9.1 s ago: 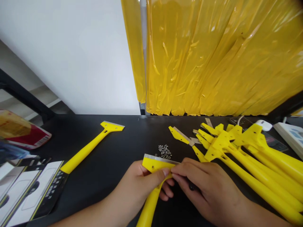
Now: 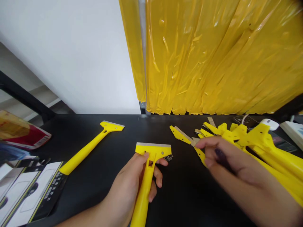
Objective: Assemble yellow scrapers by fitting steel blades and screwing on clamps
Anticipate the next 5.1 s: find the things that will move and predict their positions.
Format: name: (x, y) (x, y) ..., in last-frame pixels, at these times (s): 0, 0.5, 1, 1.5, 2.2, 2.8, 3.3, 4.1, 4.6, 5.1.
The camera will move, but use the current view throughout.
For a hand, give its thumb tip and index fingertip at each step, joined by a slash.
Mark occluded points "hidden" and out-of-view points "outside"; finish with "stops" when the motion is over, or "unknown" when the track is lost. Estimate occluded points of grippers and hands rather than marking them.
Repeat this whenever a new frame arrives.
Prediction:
yellow scraper with steel blade: (148, 178) (151, 182) (169, 205) (170, 205) (169, 204) (169, 205) (169, 204) (145, 168) (152, 180) (167, 202)
small dark-handled screwdriver: (223, 159) (185, 168) (198, 164) (209, 189) (212, 190) (209, 186) (199, 169) (184, 183) (198, 193) (197, 187)
small silver screw: (162, 153) (169, 160) (199, 201) (199, 206) (197, 204) (195, 204) (192, 201) (165, 145) (174, 159) (179, 169)
left hand: (150, 153)/(163, 162) (149, 150)/(161, 158) (173, 168)/(181, 172) (174, 170)/(181, 172) (173, 173)/(172, 181) (175, 175)/(173, 188) (175, 176)/(173, 187) (149, 144)/(149, 149) (155, 152)/(161, 157) (176, 174)/(174, 190)
right hand: (205, 155)/(196, 146) (182, 164)/(178, 165) (174, 167)/(177, 175) (179, 169)/(183, 177) (181, 176)/(184, 179) (178, 174)/(182, 179) (174, 176)/(186, 182) (187, 180)/(166, 161) (192, 180)/(187, 189) (184, 183)/(177, 187)

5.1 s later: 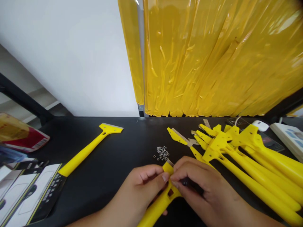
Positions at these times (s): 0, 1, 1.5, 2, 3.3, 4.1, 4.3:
yellow scraper with steel blade: (164, 199) (163, 197) (163, 197) (163, 198) (160, 193) (164, 195) (162, 196)
small dark-handled screwdriver: (192, 185) hidden hidden (199, 181) (221, 187) (211, 189) (208, 200)
small silver screw: (175, 168) (187, 190) (186, 191) (187, 191) (181, 182) (185, 188) (184, 187)
small silver screw: (170, 179) (170, 175) (170, 175) (171, 175) (169, 171) (172, 175) (172, 176)
left hand: (173, 173)/(171, 188) (172, 171)/(173, 181) (171, 171)/(173, 182) (170, 172)/(173, 184) (171, 168)/(171, 179) (178, 175)/(175, 183) (174, 173)/(174, 183)

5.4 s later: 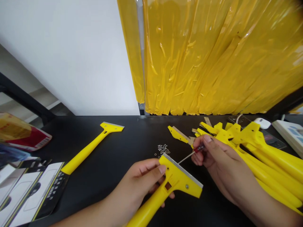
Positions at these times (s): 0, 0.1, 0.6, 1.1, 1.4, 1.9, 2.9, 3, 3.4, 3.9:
yellow scraper with steel blade: (161, 195) (160, 193) (155, 183) (159, 188) (159, 189) (160, 189) (143, 166) (142, 168) (141, 167) (143, 167)
small dark-handled screwdriver: (198, 149) (199, 148) (196, 153) (196, 166) (196, 167) (197, 166) (184, 155) (180, 155) (175, 150) (184, 148)
small silver screw: (187, 187) (186, 183) (178, 167) hidden hidden hidden (162, 143) stops
left hand: (170, 166)/(175, 177) (167, 162)/(172, 173) (159, 155)/(162, 163) (164, 159)/(162, 145) (164, 162)/(158, 142) (165, 164)/(167, 164) (147, 141)/(147, 140) (148, 143)/(148, 143) (146, 142)/(143, 146) (150, 146)/(146, 149)
right hand: (204, 137)/(194, 147) (206, 135)/(196, 145) (187, 153)/(186, 160) (178, 169)/(190, 180) (176, 169)/(190, 179) (178, 168)/(191, 178) (179, 153)/(173, 151) (176, 152)/(173, 154) (172, 148)/(171, 151) (179, 149)/(178, 152)

